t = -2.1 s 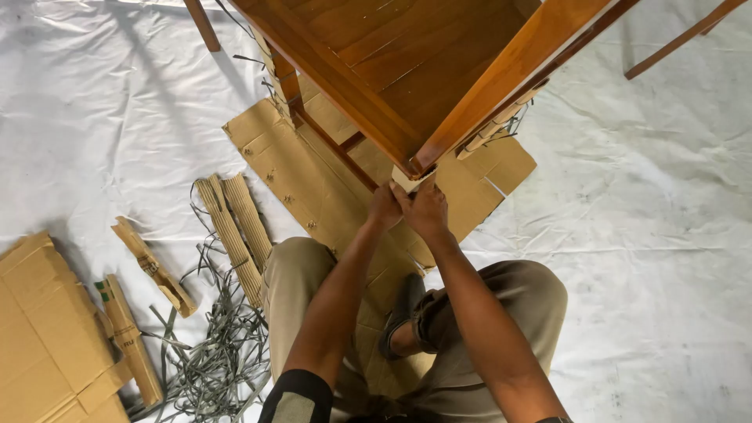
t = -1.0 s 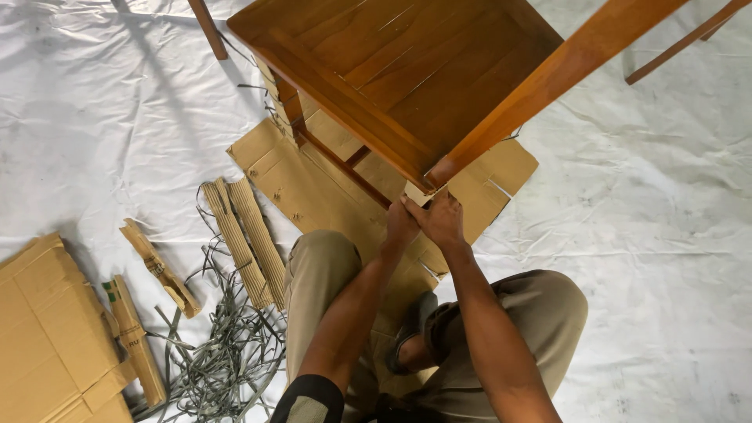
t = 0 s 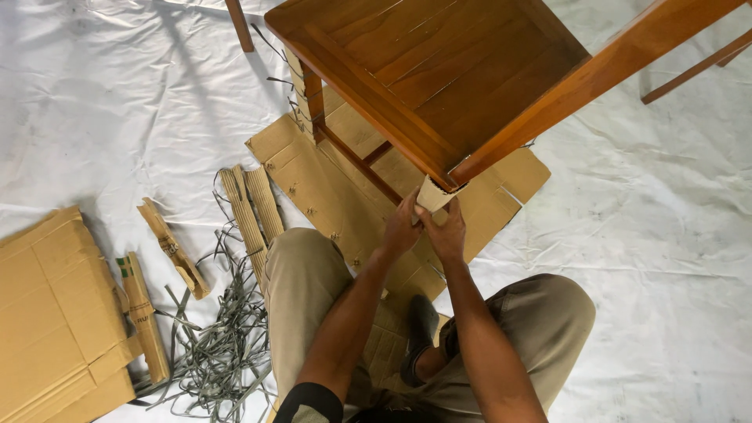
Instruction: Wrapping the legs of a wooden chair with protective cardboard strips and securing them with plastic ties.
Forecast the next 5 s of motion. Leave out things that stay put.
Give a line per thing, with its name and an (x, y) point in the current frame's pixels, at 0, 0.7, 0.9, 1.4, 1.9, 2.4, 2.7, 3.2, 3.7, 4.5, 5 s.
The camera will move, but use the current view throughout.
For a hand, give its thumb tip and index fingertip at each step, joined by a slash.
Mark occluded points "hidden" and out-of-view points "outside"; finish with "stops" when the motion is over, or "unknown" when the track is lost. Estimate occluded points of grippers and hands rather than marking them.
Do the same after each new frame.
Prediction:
cardboard wrapping strip: (435, 199) (435, 204) (431, 208) (418, 213) stops
grey plastic tie: hidden hidden hidden hidden hidden (277, 316) (272, 318) (281, 320) (283, 327) (235, 300) (263, 299)
left hand: (421, 225)/(419, 188) (421, 234)/(413, 196) (411, 237)/(398, 207) (372, 260)/(363, 243) (314, 299)/(306, 285) (277, 319)/(266, 310) (269, 327)/(259, 319) (257, 328)/(249, 323) (236, 331)/(221, 326) (220, 304)/(208, 300) (267, 304)/(260, 298)
right hand: (413, 208)/(444, 193) (412, 219)/(446, 203) (412, 228)/(448, 217) (378, 270)/(391, 265) (333, 292)/(340, 282) (283, 323)/(288, 311) (285, 324)/(286, 314) (296, 321)/(298, 309) (297, 323)/(298, 312) (252, 288)/(253, 285) (259, 286)/(263, 290)

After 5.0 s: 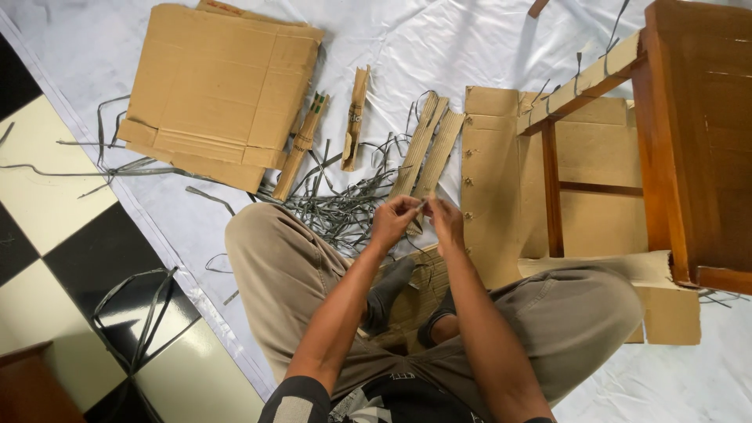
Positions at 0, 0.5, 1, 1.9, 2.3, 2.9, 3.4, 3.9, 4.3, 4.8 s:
cardboard wrapping strip: (605, 266) (605, 266) (605, 266) (620, 281) (620, 281) (619, 280) (630, 285) (636, 286) (637, 284) (622, 280)
grey plastic tie: (421, 206) (450, 215) (464, 227) (580, 310) (684, 315) (641, 302) (620, 282) (620, 280) (621, 277) (621, 268)
left hand: (419, 212)/(419, 203) (436, 237)/(436, 233) (463, 225)/(460, 225) (603, 296)/(615, 256) (631, 300)/(637, 268) (618, 295)/(632, 273) (618, 282)/(633, 272) (620, 283)/(633, 274) (625, 282)/(633, 272) (633, 254)/(628, 255)
right hand: (429, 195)/(424, 199) (458, 201)/(451, 202) (461, 234)/(460, 236) (580, 318)/(575, 320) (678, 333)/(666, 332) (626, 298)/(657, 290) (624, 288)/(642, 293) (620, 278)/(639, 287) (626, 283)/(642, 287) (619, 277)/(634, 282)

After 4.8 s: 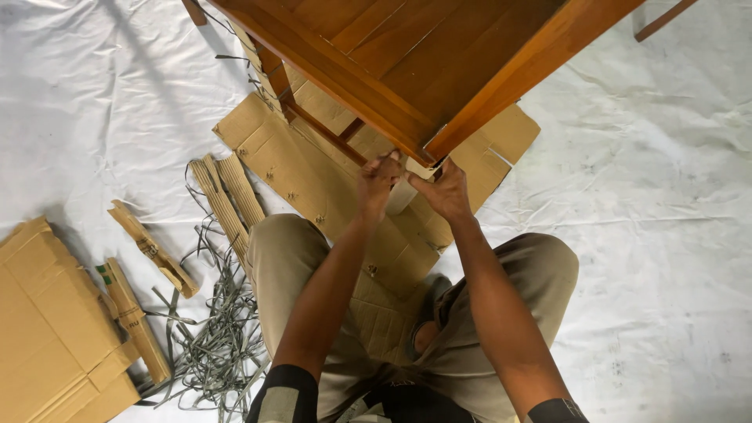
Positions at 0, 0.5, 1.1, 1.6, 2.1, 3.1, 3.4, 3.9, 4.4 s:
left hand: (395, 156)/(395, 157) (396, 168)/(401, 172) (403, 178)/(404, 179) (402, 182)/(405, 183) (405, 182)/(407, 183) (405, 181)/(410, 183) (412, 186)/(413, 186) (411, 186)/(410, 183) (409, 192)/(415, 187)
right hand: (409, 177)/(424, 166) (410, 171)/(432, 160) (416, 177)/(438, 157) (414, 174)/(435, 154) (416, 180)/(432, 165) (423, 182)/(422, 182) (419, 190)/(415, 190) (406, 207)/(404, 206) (412, 174)/(415, 166)

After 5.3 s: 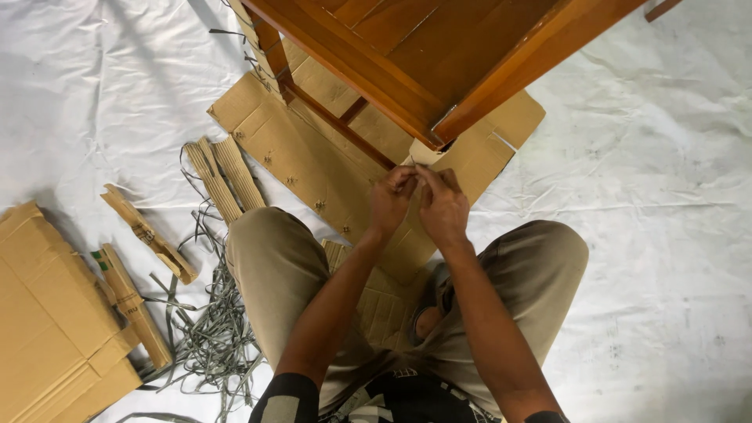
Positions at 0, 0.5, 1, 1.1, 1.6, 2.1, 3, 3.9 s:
left hand: (417, 181)/(422, 174) (419, 174)/(421, 176) (411, 164)/(415, 170) (405, 164)/(416, 170) (423, 172)/(421, 173) (422, 183)/(427, 173) (408, 175)/(407, 175) (411, 168)/(413, 174)
right hand: (426, 186)/(415, 167) (440, 179)/(427, 171) (429, 177)/(426, 177) (428, 179)/(429, 178) (429, 178)/(435, 174) (430, 183)/(425, 178) (446, 171)/(444, 169) (454, 169)/(456, 169)

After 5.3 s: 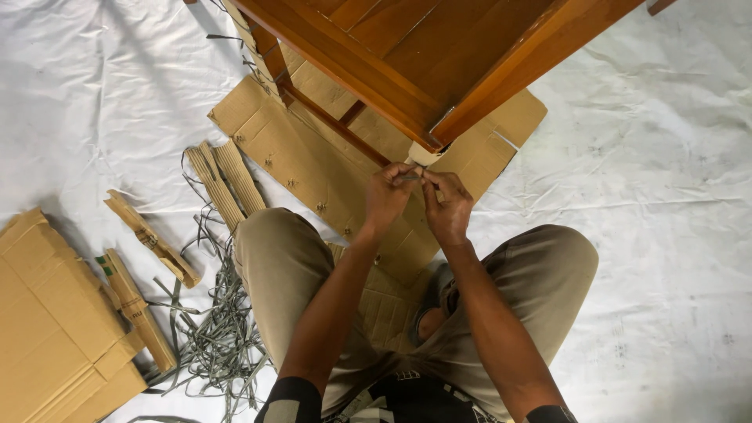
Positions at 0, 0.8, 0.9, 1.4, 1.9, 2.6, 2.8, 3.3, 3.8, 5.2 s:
grey plastic tie: (418, 172) (425, 169) (425, 169) (423, 170) (425, 170) (422, 169) (422, 171) (417, 153) stops
left hand: (419, 171)/(421, 173) (415, 176)/(420, 175) (415, 177)/(420, 175) (415, 181)/(417, 168) (416, 174)/(420, 168) (408, 167)/(413, 161) (411, 167)/(415, 160) (407, 192)/(409, 157) (390, 210)/(391, 189) (279, 293)/(273, 286)
right hand: (425, 178)/(421, 173) (429, 178)/(427, 173) (428, 179)/(426, 172) (423, 182)/(423, 174) (430, 182)/(430, 175) (430, 192)/(435, 187) (427, 195)/(430, 191) (418, 187)/(439, 166) (407, 199)/(427, 183) (300, 286)/(301, 281)

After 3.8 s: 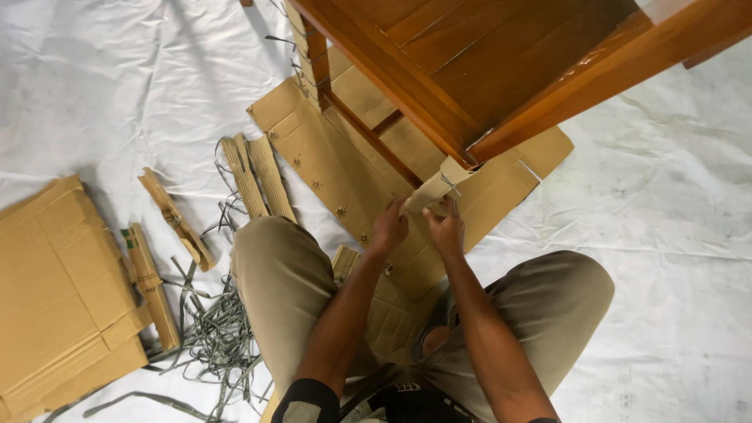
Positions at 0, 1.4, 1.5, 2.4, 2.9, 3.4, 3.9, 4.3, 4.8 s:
grey plastic tie: hidden (298, 280) (300, 285) (267, 270) (271, 259) (270, 246) (279, 247) (298, 239) (346, 217)
left hand: (403, 218)/(406, 197) (284, 287)/(279, 280) (272, 290)/(267, 285) (245, 269)/(236, 269) (290, 262)/(280, 259) (282, 255)/(282, 250) (273, 241)/(278, 247) (289, 233)/(292, 244) (339, 208)/(340, 218)
right hand: (422, 209)/(443, 195) (305, 283)/(307, 278) (307, 281)/(309, 274) (286, 270)/(285, 266) (263, 248)/(266, 245) (273, 243)/(275, 236) (281, 253)/(281, 246) (308, 240)/(312, 238) (362, 225)/(364, 226)

